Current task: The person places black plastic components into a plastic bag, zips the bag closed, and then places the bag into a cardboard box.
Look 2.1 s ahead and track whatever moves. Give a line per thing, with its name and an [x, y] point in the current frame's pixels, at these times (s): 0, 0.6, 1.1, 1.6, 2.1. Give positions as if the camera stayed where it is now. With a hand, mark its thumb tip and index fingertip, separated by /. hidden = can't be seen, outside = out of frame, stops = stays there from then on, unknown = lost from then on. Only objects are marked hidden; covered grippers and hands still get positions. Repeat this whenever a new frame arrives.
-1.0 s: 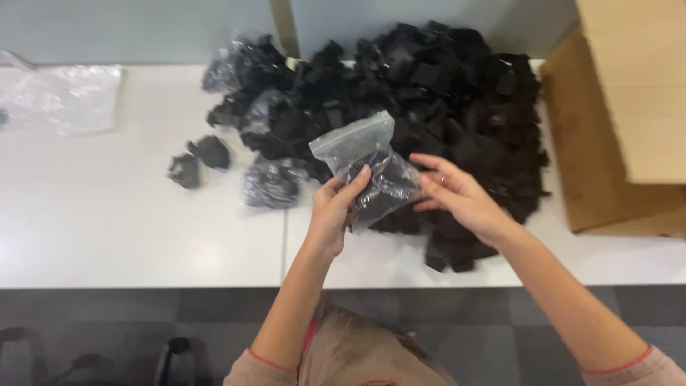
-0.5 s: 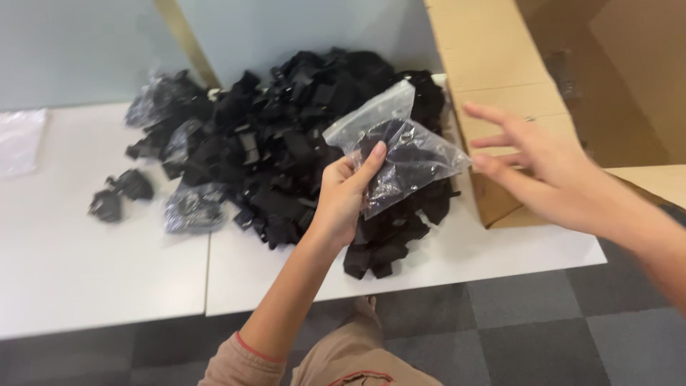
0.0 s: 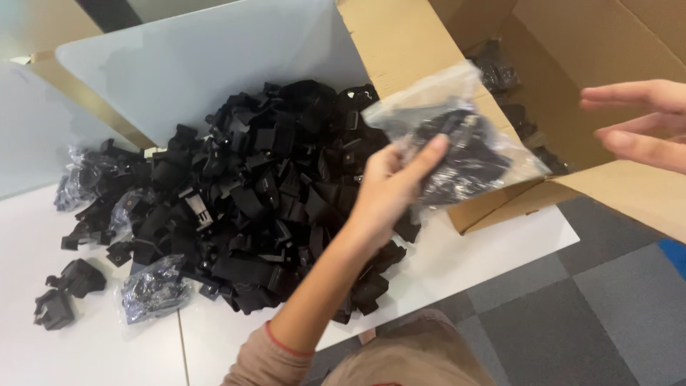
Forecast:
clear zip bag of black plastic parts: [456, 145] [541, 47] [478, 123] [475, 131] [480, 125]
left hand: [438, 143]/[443, 149] [513, 80]/[483, 71] [477, 110]/[456, 67] [480, 104]/[458, 61] [469, 109]/[451, 78]
right hand: [609, 141]/[596, 105] [565, 40]/[555, 23] [501, 115]/[500, 98] [480, 142]/[487, 113] [483, 131]/[491, 101]

